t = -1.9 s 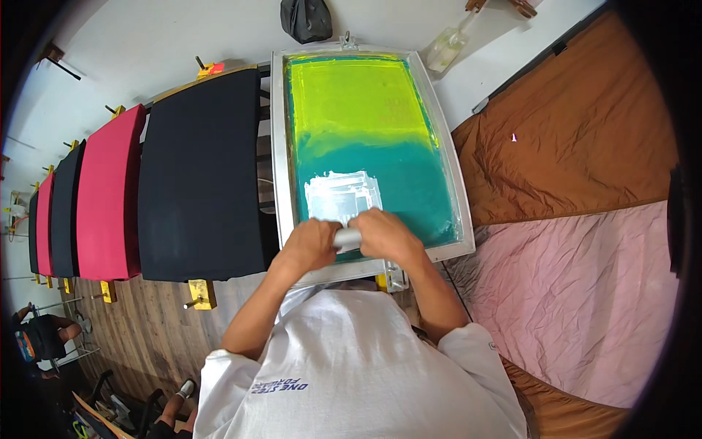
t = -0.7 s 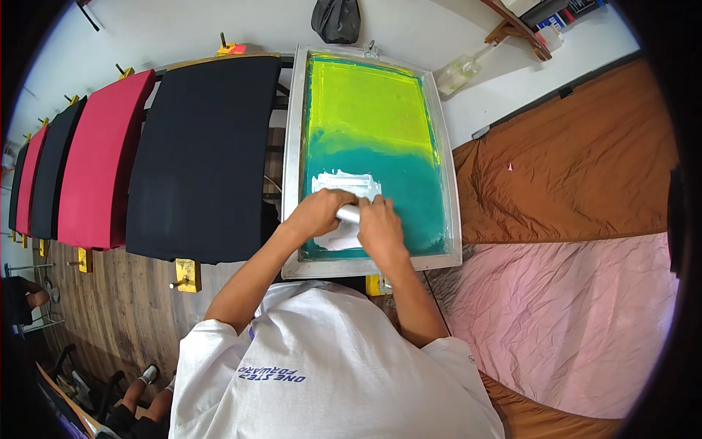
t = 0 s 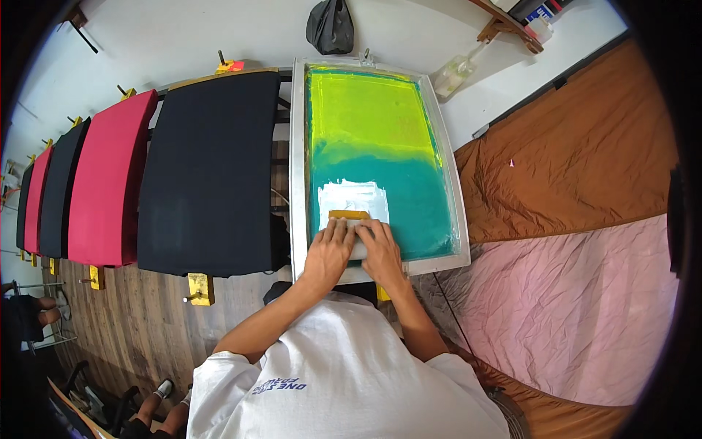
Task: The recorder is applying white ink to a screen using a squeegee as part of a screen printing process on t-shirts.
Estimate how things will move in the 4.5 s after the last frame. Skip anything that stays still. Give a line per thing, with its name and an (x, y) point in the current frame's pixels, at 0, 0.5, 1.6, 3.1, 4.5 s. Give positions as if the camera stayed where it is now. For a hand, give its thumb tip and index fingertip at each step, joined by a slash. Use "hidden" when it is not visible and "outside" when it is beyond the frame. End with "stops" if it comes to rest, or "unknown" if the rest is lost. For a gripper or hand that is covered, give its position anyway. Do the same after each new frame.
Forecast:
squeegee with metal handle and yellow blade: (350, 228) (357, 220) (368, 251) (371, 252) (361, 226)
left hand: (340, 246)/(350, 224) (340, 230)/(350, 213) (349, 259)/(356, 243) (354, 259)/(362, 245) (342, 238)/(360, 218)
right hand: (369, 251)/(359, 229) (375, 228)/(361, 209) (382, 256)/(368, 237) (388, 258)/(374, 240) (380, 235)/(368, 217)

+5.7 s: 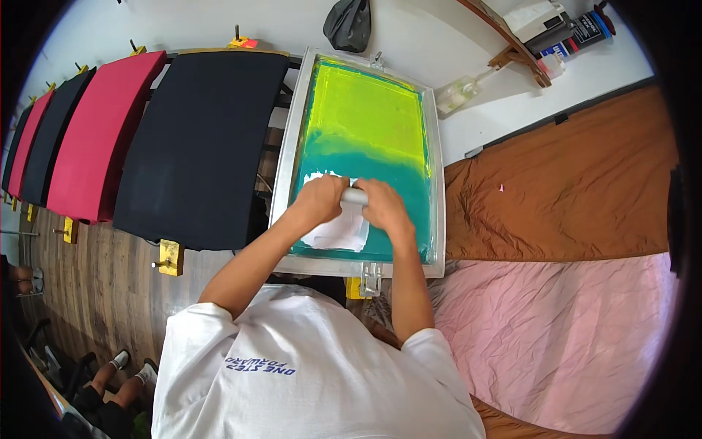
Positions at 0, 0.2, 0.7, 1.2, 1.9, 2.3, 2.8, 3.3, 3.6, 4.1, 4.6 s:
squeegee with metal handle and yellow blade: (353, 195) (351, 223) (351, 194) (345, 251) (335, 239) (355, 197) (343, 244) (347, 213) (349, 243) (347, 215) (351, 210)
left hand: (333, 199)/(341, 192) (330, 229)/(343, 216) (330, 201)/(338, 192) (324, 253)/(334, 242) (316, 248)/(331, 227) (335, 203)/(344, 195) (325, 243)/(337, 234) (325, 223)/(333, 206) (328, 247)/(336, 233) (326, 215)/(341, 208) (327, 218)/(336, 211)
right hand: (370, 215)/(358, 198) (366, 234)/(356, 212) (364, 205)/(354, 192) (359, 257)/(347, 236) (354, 248)/(340, 227) (366, 208)/(356, 194) (357, 250)/(349, 232) (361, 219)/(346, 204) (366, 248)/(350, 232) (361, 223)/(354, 209) (362, 223)/(352, 211)

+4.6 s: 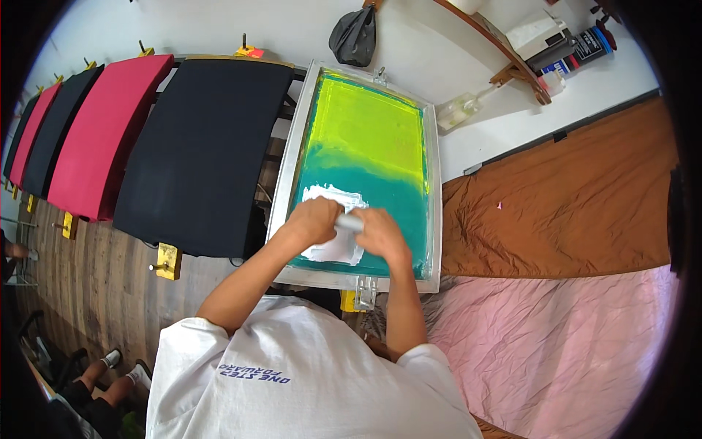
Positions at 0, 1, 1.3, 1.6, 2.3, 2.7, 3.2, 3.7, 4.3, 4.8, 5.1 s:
squeegee with metal handle and yellow blade: (349, 222) (350, 233) (347, 250) (334, 210) (332, 197) (320, 252) (328, 187) (335, 241) (337, 232) (335, 221) (332, 225)
left hand: (324, 229)/(334, 223) (328, 233)/(343, 222) (324, 250)/(336, 239) (313, 214)/(321, 207) (317, 202)/(328, 193) (307, 253)/(323, 240) (315, 195)/(320, 185) (317, 245)/(331, 230) (316, 239)/(334, 222) (313, 235)/(333, 212) (311, 239)/(331, 216)
right hand: (359, 235)/(349, 223) (361, 241)/(353, 220) (360, 257)/(349, 238) (351, 221)/(338, 207) (350, 210)/(342, 199) (339, 254)/(332, 244) (343, 200)/(338, 192) (350, 249)/(340, 230) (351, 242)/(343, 226) (347, 241)/(339, 217) (344, 235)/(340, 220)

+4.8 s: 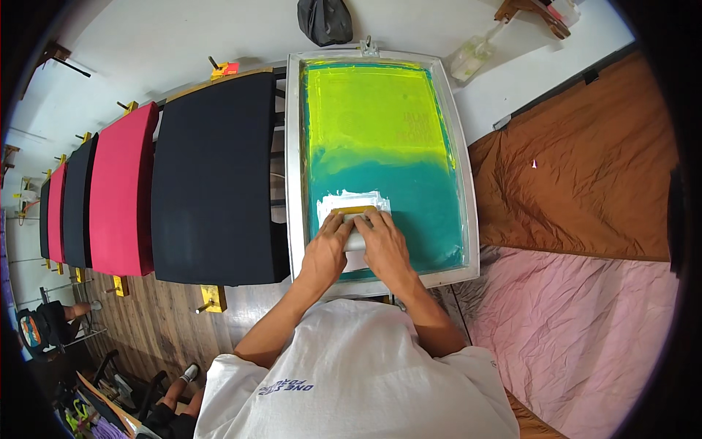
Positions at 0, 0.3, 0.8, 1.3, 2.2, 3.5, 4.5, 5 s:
squeegee with metal handle and yellow blade: (354, 227) (352, 233) (355, 239) (354, 251) (358, 270) (359, 228) (361, 210) (362, 260)
left hand: (335, 246)/(349, 219) (334, 251)/(349, 224) (333, 261)/(350, 233) (332, 274)/(351, 245) (338, 291)/(355, 263) (341, 234)/(356, 219) (336, 219)/(347, 207) (343, 272)/(355, 251)
right hand: (371, 243)/(359, 221) (366, 240)/(360, 226) (369, 252)/(361, 234) (367, 263)/(360, 245) (369, 279)/(365, 266) (379, 233)/(365, 218) (374, 216)/(362, 202) (380, 269)/(366, 248)

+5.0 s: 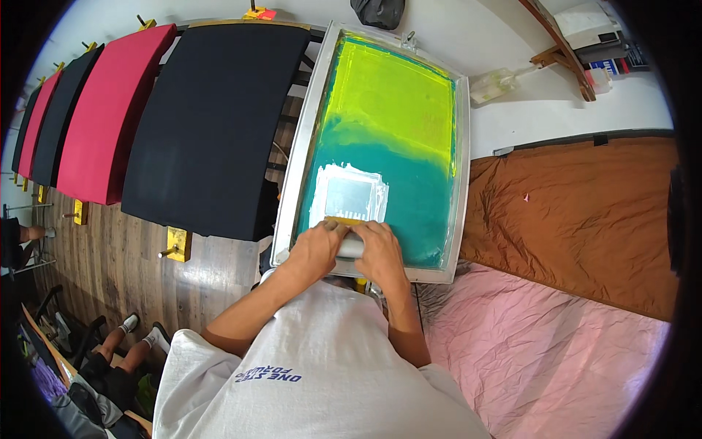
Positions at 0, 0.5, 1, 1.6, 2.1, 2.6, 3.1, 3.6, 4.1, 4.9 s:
squeegee with metal handle and yellow blade: (349, 239) (364, 203) (349, 235) (353, 215) (349, 224) (346, 177) (336, 222) (347, 238) (343, 215) (340, 220)
left hand: (327, 247)/(344, 228) (338, 208)/(347, 201) (330, 236)/(347, 225) (329, 226)/(355, 205) (328, 226)/(348, 209) (322, 178)/(336, 169) (317, 229)/(328, 213) (324, 245)/(334, 231) (313, 229)/(338, 212) (321, 239)/(338, 215)
right hand: (364, 253)/(356, 228) (376, 218)/(366, 204) (367, 243)/(357, 226) (361, 226)/(363, 214) (362, 233)/(356, 212) (360, 188)/(354, 172) (356, 228)/(344, 211) (369, 244)/(349, 230) (346, 234)/(349, 215) (352, 246)/(345, 219)

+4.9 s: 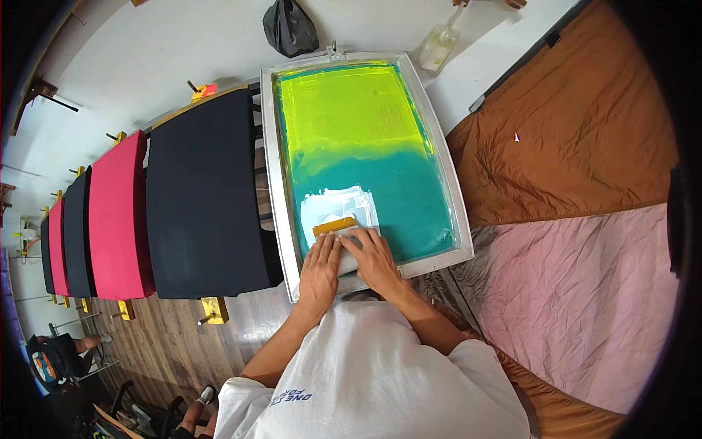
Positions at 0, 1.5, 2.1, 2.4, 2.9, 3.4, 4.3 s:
squeegee with metal handle and yellow blade: (340, 240) (356, 224) (344, 233) (348, 244) (345, 227) (336, 198) (355, 229)
left hand: (329, 264)/(335, 237) (374, 244)/(374, 232) (334, 260)/(351, 238) (335, 274)/(354, 249) (330, 243)/(345, 219) (321, 209)/(329, 195) (333, 240)/(348, 231)
right hand: (362, 259)/(343, 238) (365, 251)/(373, 231) (365, 254)/(354, 234) (368, 262)/(358, 245) (366, 229)/(355, 218) (354, 198)/(344, 192) (373, 238)/(366, 227)

